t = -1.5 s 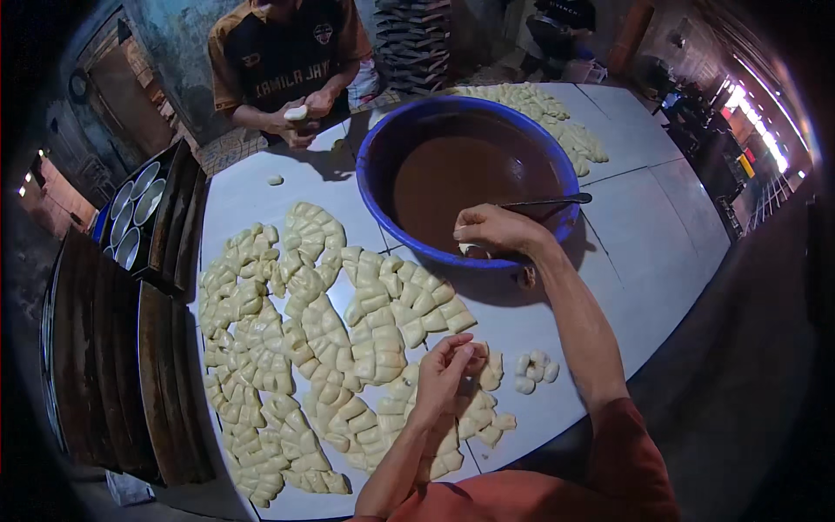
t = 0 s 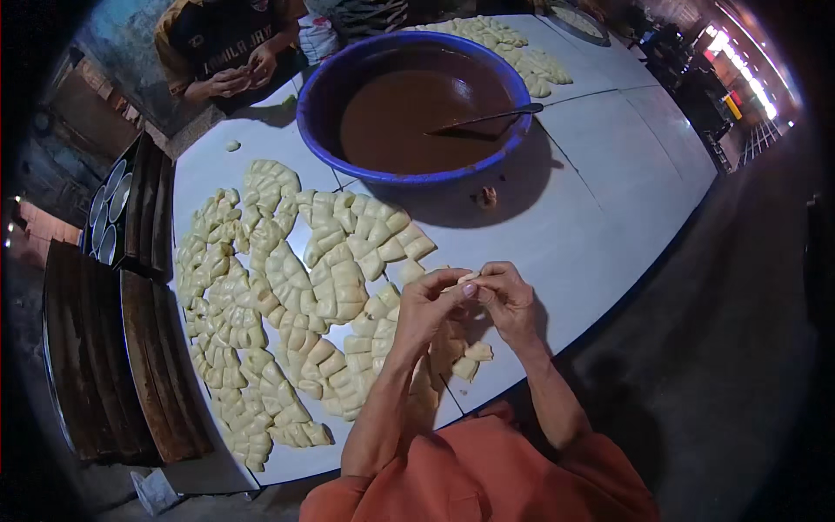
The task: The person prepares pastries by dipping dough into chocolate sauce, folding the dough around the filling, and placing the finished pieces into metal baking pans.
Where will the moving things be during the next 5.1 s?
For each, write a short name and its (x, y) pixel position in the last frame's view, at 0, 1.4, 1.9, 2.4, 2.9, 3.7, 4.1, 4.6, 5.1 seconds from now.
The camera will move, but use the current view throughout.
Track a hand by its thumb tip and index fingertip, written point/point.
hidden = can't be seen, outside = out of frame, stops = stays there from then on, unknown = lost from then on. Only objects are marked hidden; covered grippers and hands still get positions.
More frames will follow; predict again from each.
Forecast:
bunch of filled dough rolls: hidden (505, 296) (507, 300) (179, 369) hidden (82, 421) (76, 424) hidden hidden
pale dough piece: (468, 279) (522, 295) hidden hidden hidden hidden hidden hidden hidden
left hand: (465, 282)/(466, 275) (482, 319)/(490, 271) (512, 319)/(502, 281) (193, 397)/(153, 347) unknown
right hand: (473, 293)/(472, 279) (517, 310)/(540, 278) (510, 303)/(506, 283) (197, 368)/(180, 327) unknown

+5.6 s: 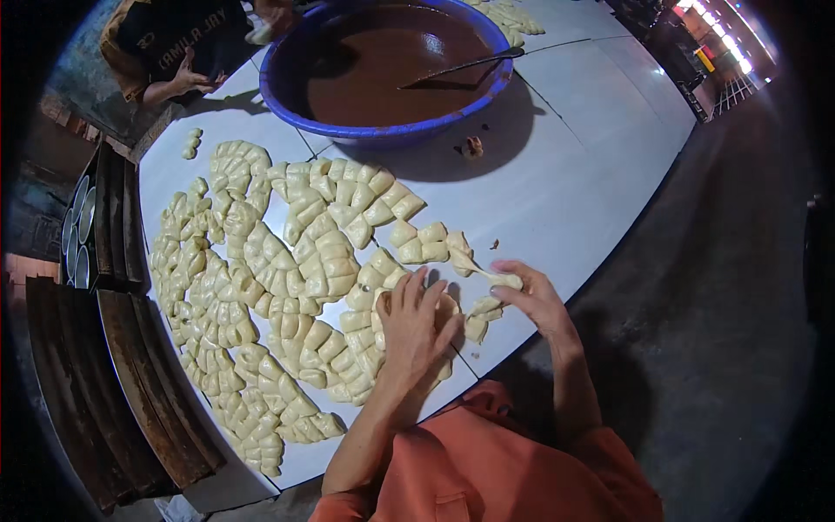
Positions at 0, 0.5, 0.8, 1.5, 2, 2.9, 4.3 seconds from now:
pale dough piece: (506, 282) (550, 287) (497, 288) (502, 296) (517, 241) (394, 129) (452, 235)
left hand: (459, 318)/(447, 285) (459, 316)/(460, 291) (488, 309)/(475, 284) (515, 308)/(495, 259) (472, 306)/(435, 264) (343, 325)/(335, 307) (442, 223)/(441, 213)
right hand: (496, 287)/(497, 265) (548, 282)/(550, 279) (517, 277)/(507, 254) (504, 298)/(500, 277) (512, 249)/(518, 247) (384, 123)/(391, 121) (455, 233)/(450, 228)

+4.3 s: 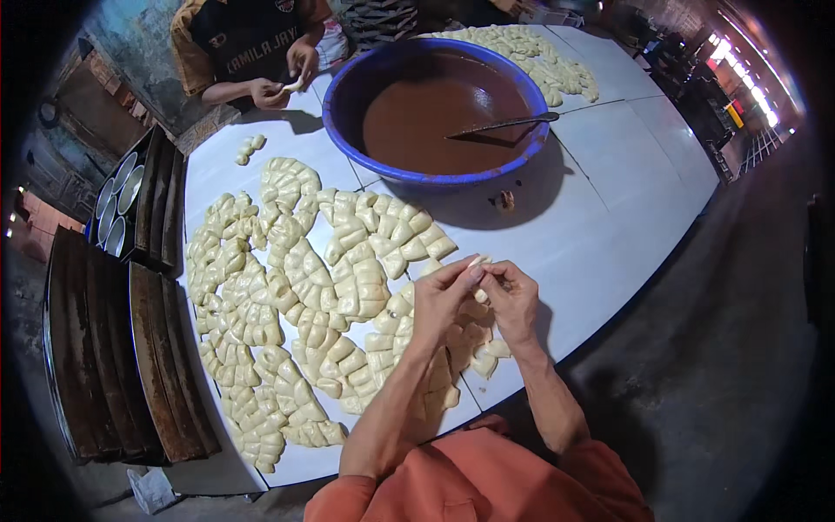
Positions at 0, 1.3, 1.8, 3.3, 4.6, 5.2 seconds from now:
pale dough piece: (480, 278) (522, 313) stops
pale dough piece: hidden (501, 349) (516, 347) (473, 248) (466, 224) (482, 252)
left hand: (474, 267)/(474, 258) (488, 301)/(486, 290) (485, 370)/(488, 335) (504, 268)/(485, 238) (441, 239)/(455, 231) (471, 251)/(472, 247)
right hand: (484, 276)/(479, 271) (523, 325)/(531, 308) (517, 341)/(516, 336) (493, 218)/(486, 210) (482, 212)/(475, 206) (481, 270)/(479, 264)

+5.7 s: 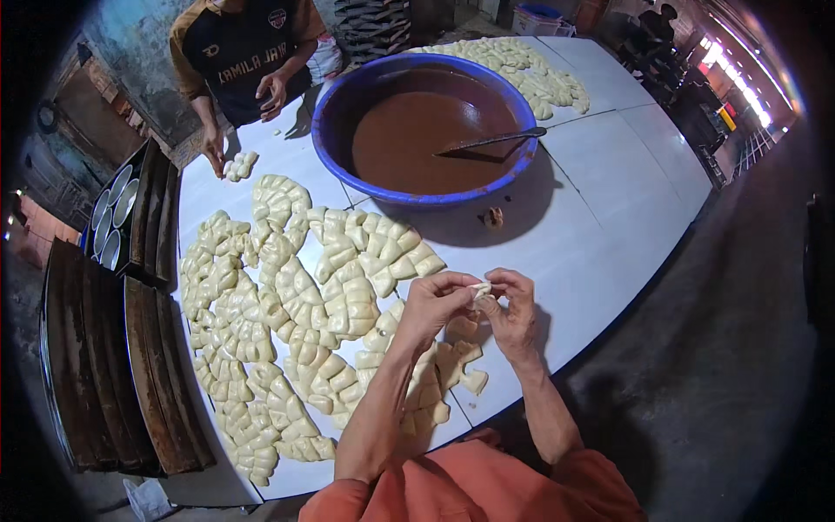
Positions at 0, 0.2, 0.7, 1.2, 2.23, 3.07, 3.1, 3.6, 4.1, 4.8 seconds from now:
pale dough piece: (481, 292) (487, 307) (515, 316) (515, 316) hidden (513, 315) stops
pale dough piece: hidden hidden hidden (464, 324) (493, 320) (443, 172) (438, 170) (428, 180) (466, 269) (482, 285)
left hand: (472, 289)/(477, 284) (486, 303)/(493, 293) (497, 299)/(499, 300) (425, 318)/(423, 307) (483, 322)/(480, 315) (466, 281)/(452, 255) (462, 285)/(452, 262) (433, 270)/(435, 260) (436, 273)/(443, 270) (480, 288)/(478, 280)
right hand: (483, 296)/(492, 285) (490, 292)/(502, 291) (524, 323)/(527, 309) (516, 319)/(518, 309) (499, 318)/(493, 304) (446, 168)/(445, 172) (441, 159)/(440, 163) (413, 164)/(416, 174) (471, 279)/(473, 256) (483, 306)/(481, 287)

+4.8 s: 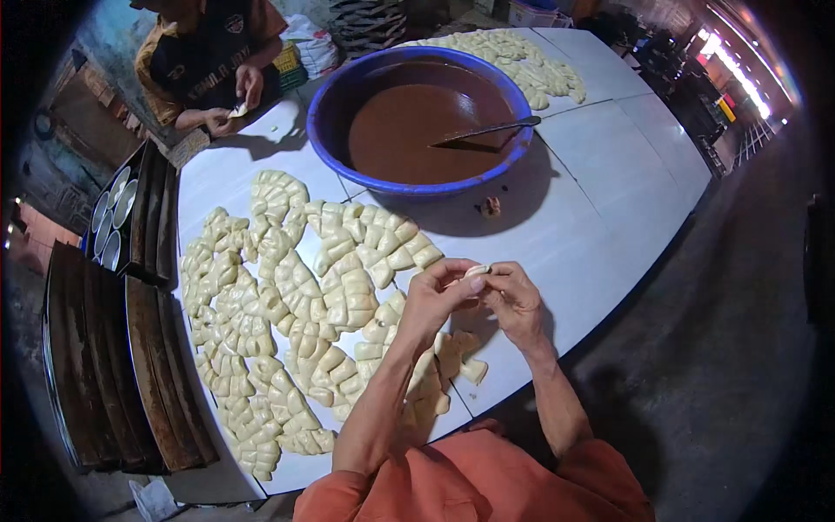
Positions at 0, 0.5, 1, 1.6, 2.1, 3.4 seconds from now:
pale dough piece: (478, 274) (485, 301) (531, 326) (521, 322) stops
pale dough piece: hidden hidden hidden hidden (499, 299) (435, 168)
left hand: (475, 277)/(474, 269) (488, 299)/(491, 293) (463, 304)/(460, 291) (451, 313)/(448, 293) (441, 311)/(444, 292) (448, 271)/(427, 247)
right hand: (479, 295)/(476, 277) (489, 295)/(500, 285) (535, 317)/(534, 298) (518, 312)/(509, 300) (496, 296)/(492, 288) (431, 153)/(430, 157)

